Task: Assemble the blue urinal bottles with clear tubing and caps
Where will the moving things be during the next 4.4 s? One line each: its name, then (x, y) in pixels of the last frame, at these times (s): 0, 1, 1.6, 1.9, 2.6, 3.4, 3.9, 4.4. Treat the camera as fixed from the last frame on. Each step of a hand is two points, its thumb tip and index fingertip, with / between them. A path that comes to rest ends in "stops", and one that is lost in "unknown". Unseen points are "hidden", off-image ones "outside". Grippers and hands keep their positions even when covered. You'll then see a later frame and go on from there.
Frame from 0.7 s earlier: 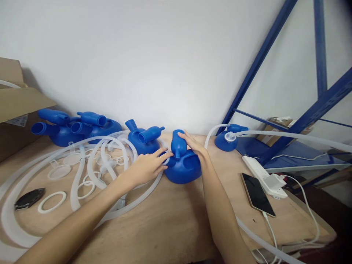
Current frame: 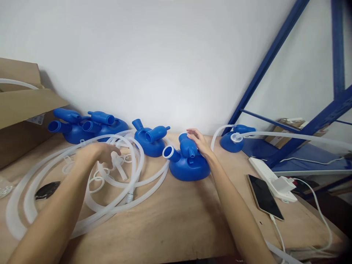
blue urinal bottle: (189, 167) (189, 167) (191, 168) (193, 168) (194, 168) (195, 166) (196, 167) (199, 166)
blue funnel cup with handle: (188, 146) (189, 146) (189, 146) (189, 146) (189, 146) (188, 144) (197, 146) (207, 147)
clear tube with attached cap: (113, 181) (119, 134) (139, 170) (143, 173) (143, 176) (142, 175) (142, 182) (149, 182)
left hand: (115, 159)/(117, 154) (80, 104)/(74, 80) (157, 148)/(154, 146) (158, 155)/(156, 148) (173, 157)/(169, 141) (175, 150)/(167, 142) (171, 151)/(169, 150) (182, 152)/(178, 151)
right hand: (186, 135)/(186, 131) (195, 145)/(190, 148) (196, 146)/(195, 153) (198, 148)/(192, 148) (187, 166)/(188, 150) (186, 159)/(183, 149) (191, 159)/(191, 142) (197, 158)/(196, 150)

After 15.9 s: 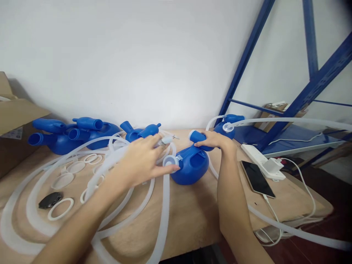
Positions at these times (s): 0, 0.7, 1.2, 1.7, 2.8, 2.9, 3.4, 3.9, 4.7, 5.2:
blue funnel cup with handle: hidden (187, 116) (184, 114) (183, 119) (187, 115) (190, 113) (197, 112) (198, 113) (204, 112) (206, 111)
clear tube with attached cap: (163, 224) (150, 229) (128, 203) (131, 201) (128, 210) (131, 212) (131, 201) (138, 208) (145, 210) (142, 213)
left hand: (173, 162)/(166, 148) (174, 149)/(176, 141) (160, 134)/(160, 129) (162, 137)/(159, 132) (158, 135)/(156, 132) (164, 144)/(159, 141) (165, 154)/(166, 162) (163, 178)/(182, 173) (162, 185)/(168, 195) (163, 185)/(164, 192)

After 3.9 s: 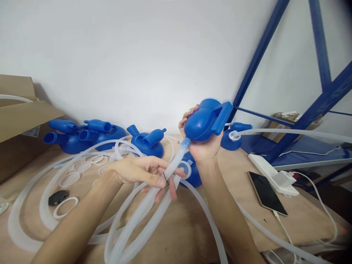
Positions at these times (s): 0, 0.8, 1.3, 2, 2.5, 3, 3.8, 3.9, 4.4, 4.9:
blue funnel cup with handle: (205, 121) (212, 121) (214, 120) (219, 117) (230, 114) (226, 116) (199, 127) (199, 126) (193, 126) (188, 127)
clear tube with attached cap: (142, 213) (149, 216) (146, 217) (138, 211) (142, 212) (143, 212) (135, 215) (134, 215) (121, 207) (119, 208)
left hand: (168, 184)/(187, 180) (167, 191)/(172, 202) (168, 191)/(168, 198) (180, 169)/(170, 162) (179, 171)/(177, 163) (176, 171)/(177, 163) (175, 157)/(173, 151) (175, 155)/(172, 149) (172, 147)/(165, 146) (173, 147)/(165, 142)
right hand: (220, 110)/(205, 105) (227, 108)/(210, 102) (227, 108)/(213, 101) (236, 106)/(218, 102) (259, 105)/(233, 99) (252, 107)/(231, 99) (220, 112)/(198, 105) (220, 112)/(198, 105) (211, 114)/(194, 110) (204, 110)/(189, 112)

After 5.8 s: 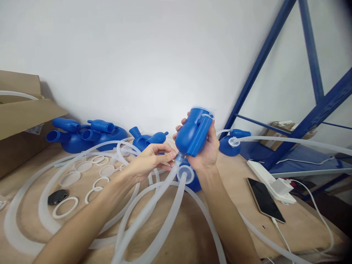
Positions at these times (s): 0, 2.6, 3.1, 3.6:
blue urinal bottle: (193, 179) hidden (209, 124) (209, 141)
blue funnel cup with handle: (194, 132) hidden (225, 139) (225, 141)
clear tube with attached cap: (143, 214) hidden (301, 79) (222, 85)
left hand: (184, 156)/(176, 157) (144, 125)/(142, 124) (158, 150)/(157, 138) (160, 145)/(155, 136)

